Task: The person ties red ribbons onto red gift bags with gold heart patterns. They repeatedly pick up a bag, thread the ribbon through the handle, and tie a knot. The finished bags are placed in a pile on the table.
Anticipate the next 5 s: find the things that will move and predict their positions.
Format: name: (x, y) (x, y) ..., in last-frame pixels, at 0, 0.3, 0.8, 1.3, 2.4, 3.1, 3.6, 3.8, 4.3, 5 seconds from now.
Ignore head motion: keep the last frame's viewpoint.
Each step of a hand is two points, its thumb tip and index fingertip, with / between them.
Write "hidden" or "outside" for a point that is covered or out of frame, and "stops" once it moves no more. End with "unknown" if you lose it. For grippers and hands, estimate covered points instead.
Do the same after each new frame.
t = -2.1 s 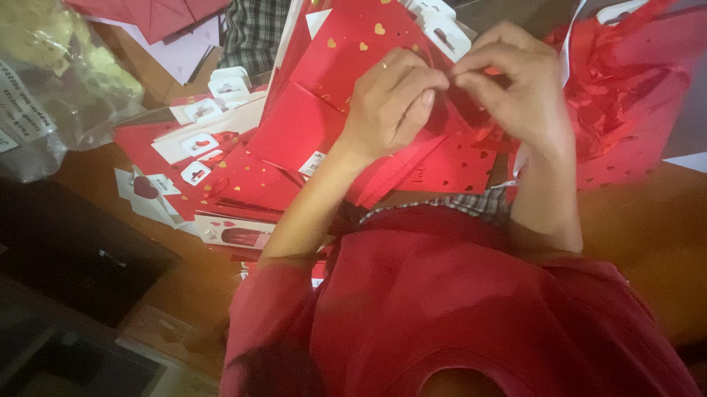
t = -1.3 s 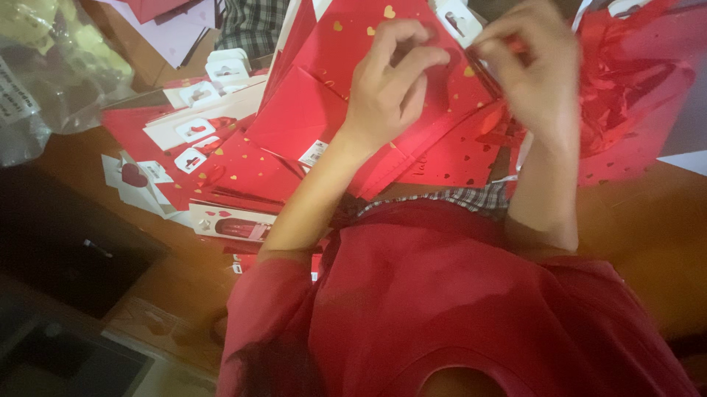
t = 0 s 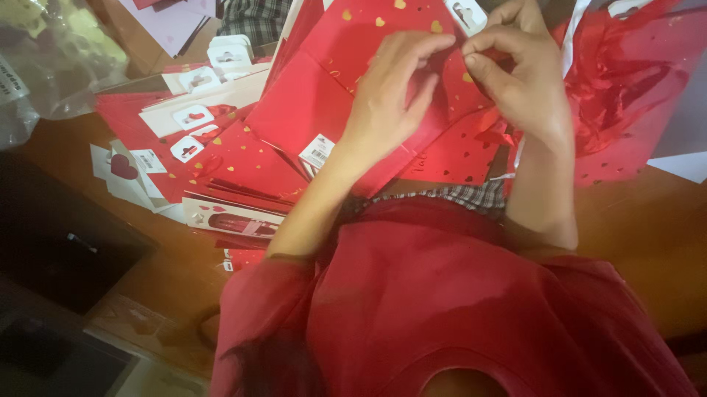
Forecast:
red satin ribbon: (460, 49) (457, 54) (408, 37) (410, 45) (395, 49) (422, 74) (411, 63) (412, 58) (416, 47) (419, 53)
left hand: (432, 77)/(448, 40) (447, 77)/(439, 57) (358, 27)/(360, 27) (339, 22)/(342, 24) (303, 26)/(314, 26) (397, 21)/(401, 15) (403, 21)/(407, 10) (402, 24)/(389, 12) (401, 30)/(391, 13) (386, 23)/outside
right hand: (469, 60)/(469, 52) (467, 62)/(464, 53) (460, 45)/(473, 47) (474, 48)/(465, 44) (453, 60)/(448, 49) (465, 35)/(469, 6) (441, 36)/outside (440, 40)/outside (448, 35)/(420, 16) outside

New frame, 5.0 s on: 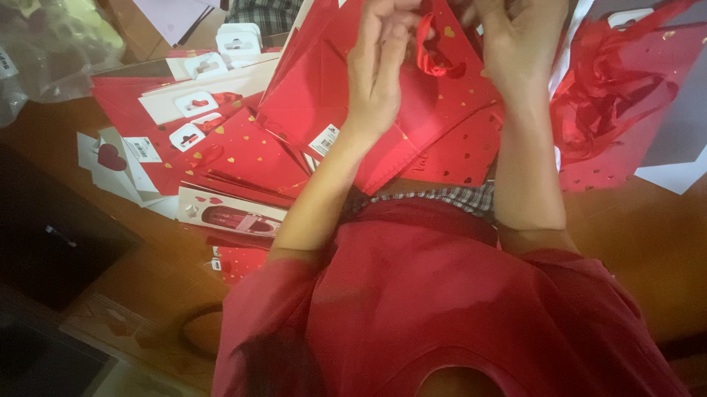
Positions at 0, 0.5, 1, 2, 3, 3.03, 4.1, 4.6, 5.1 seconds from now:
red gift bag with gold hearts: (376, 79) (375, 79) (376, 79) (369, 84) (382, 94) (383, 94) (431, 152) stops
red satin ribbon: (429, 57) (436, 49) (450, 49) (431, 67) (449, 84) (450, 84) hidden hidden hidden
left hand: (399, 27)/(409, 4) (410, 33)/(408, 6) (432, 44)/outside (410, 71)/(405, 63) (433, 98)/(433, 86) (432, 96)/(434, 82) (444, 75)/(471, 29) (442, 89)/(467, 26) (450, 76)/(464, 9)
right hand: outside/(471, 2) outside outside (467, 105)/(453, 82) (497, 101)/(491, 81) (509, 94)/(503, 71) (545, 112)/(535, 112) unknown

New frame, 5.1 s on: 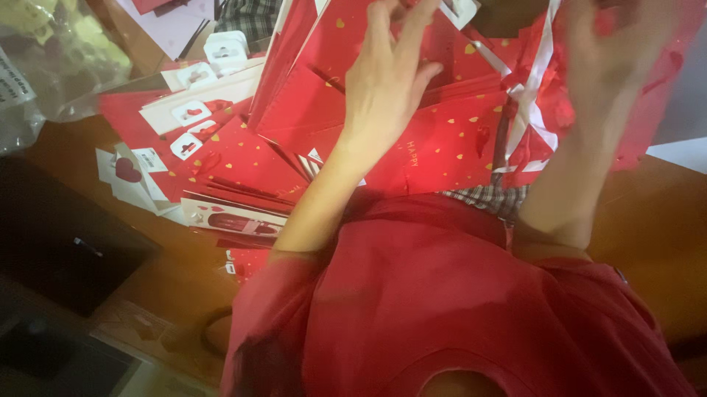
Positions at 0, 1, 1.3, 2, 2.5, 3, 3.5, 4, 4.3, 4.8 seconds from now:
red gift bag with gold hearts: (370, 61) (360, 61) (364, 62) (372, 62) (369, 68) (368, 68) (360, 69) (354, 70) (354, 70) (358, 66)
red satin ribbon: (602, 22) (456, 32) (446, 31) (423, 29) (396, 25) (405, 48) (404, 78) (399, 88) (398, 92) (412, 59)
left hand: (431, 68)/outside (423, 48)/(434, 3) (434, 55)/(442, 16) (391, 37)/(383, 31) (324, 15)/outside (349, 7)/(362, 5) (379, 21)/(379, 6) (381, 24)/(362, 8) (391, 27)/(371, 6) (376, 17)/outside
right hand: outside (475, 31)/(468, 21) (473, 41)/(466, 36) (458, 27)/(463, 36) (468, 33)/(475, 11) (460, 45)/(439, 40) (453, 52)/(457, 13) (447, 47)/(425, 30) (413, 25)/(408, 15) outside/(472, 5)

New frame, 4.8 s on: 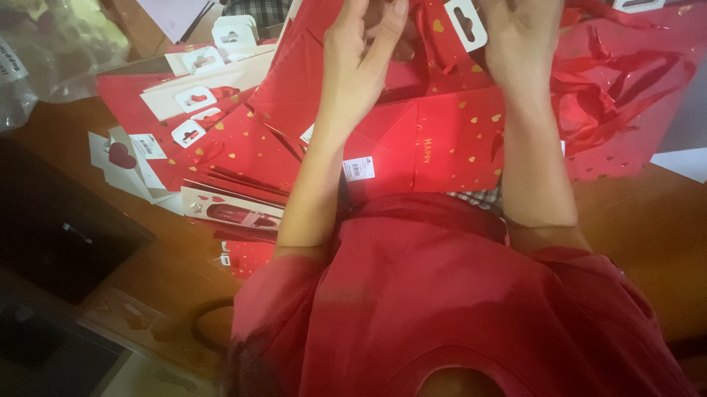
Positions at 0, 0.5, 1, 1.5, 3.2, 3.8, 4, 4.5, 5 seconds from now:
red gift bag with gold hearts: (376, 57) (368, 57) (382, 49) (380, 52) (412, 50) (428, 43) (442, 44) (452, 165) (431, 147)
red gift bag with gold hearts: hidden hidden hidden hidden hidden hidden hidden (415, 62) (387, 68)
red satin ribbon: (433, 53) (450, 40) hidden hidden hidden hidden hidden hidden hidden
left hand: (401, 7)/outside (419, 15)/outside (407, 17)/(408, 2) (412, 44)/(405, 34) (450, 122)/(450, 126) (408, 25)/outside (420, 45)/(416, 28) (420, 248)/(405, 266) (450, 61)/(467, 23)
right hand: outside/(496, 1) outside (503, 32)/(497, 13) (493, 107)/(482, 94) (550, 51)/(547, 38) (466, 43)/outside (477, 32)/(481, 15) (609, 117)/(614, 102) (521, 102)/(535, 63)

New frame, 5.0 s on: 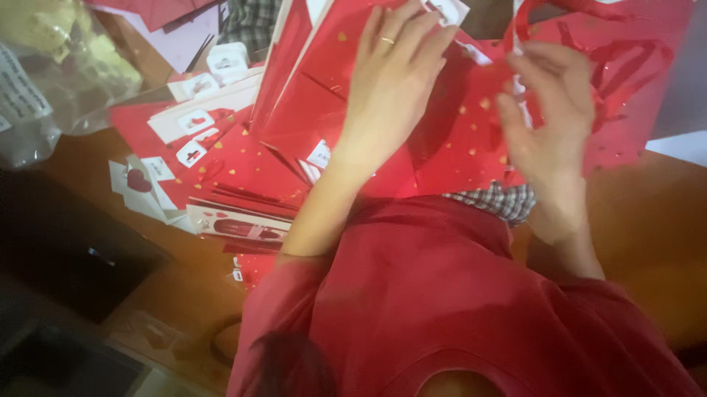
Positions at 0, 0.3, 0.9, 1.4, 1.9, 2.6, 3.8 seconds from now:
red gift bag with gold hearts: (370, 77) (364, 82) (356, 89) (356, 89) (356, 89) (371, 67) (355, 94)
red satin ribbon: hidden hidden (435, 91) (434, 46) (452, 60) (444, 126) (477, 116)
stack of flat red gift bags: (282, 61) (282, 61) (282, 61) (282, 61) (282, 61) (271, 96) (256, 70)
left hand: (429, 66)/(441, 30) (425, 73)/(438, 41) (416, 49)/(437, 39) (419, 62)/(430, 46) (435, 76)/(442, 59) (382, 34)/(322, 3) (377, 5)/(364, 1)
right hand: (501, 100)/(508, 62) (508, 70)/(503, 43) (469, 82)/(462, 77) (434, 81)/(432, 73) (462, 46)/(469, 40) (442, 57)/(447, 57) (507, 41)/(503, 31)

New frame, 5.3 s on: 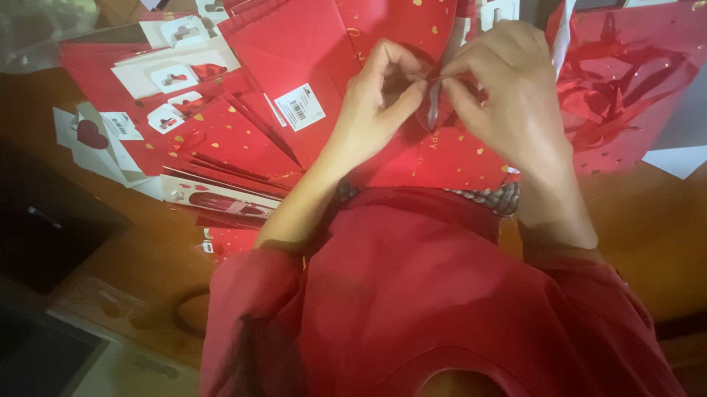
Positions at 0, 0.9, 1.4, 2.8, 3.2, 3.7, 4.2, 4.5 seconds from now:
red gift bag with gold hearts: (359, 72) (359, 72) (357, 69) (381, 75) (376, 71) stops
red satin ribbon: (431, 105) (452, 99) (430, 64) (409, 63) (441, 86) (440, 84) (440, 75) (441, 60)
left hand: (422, 83)/(413, 68) (436, 92)/(434, 70) (399, 62)/(398, 58) outside/(352, 21) (437, 10)/outside outside outside/(431, 3) outside/(435, 1)
right hand: (458, 83)/(459, 80) (461, 88)/(464, 80) (449, 94)/(484, 10) (452, 93)/(463, 77) (470, 71)/(499, 14) (466, 63)/(465, 34) (477, 11)/(471, 3) outside/(506, 0)

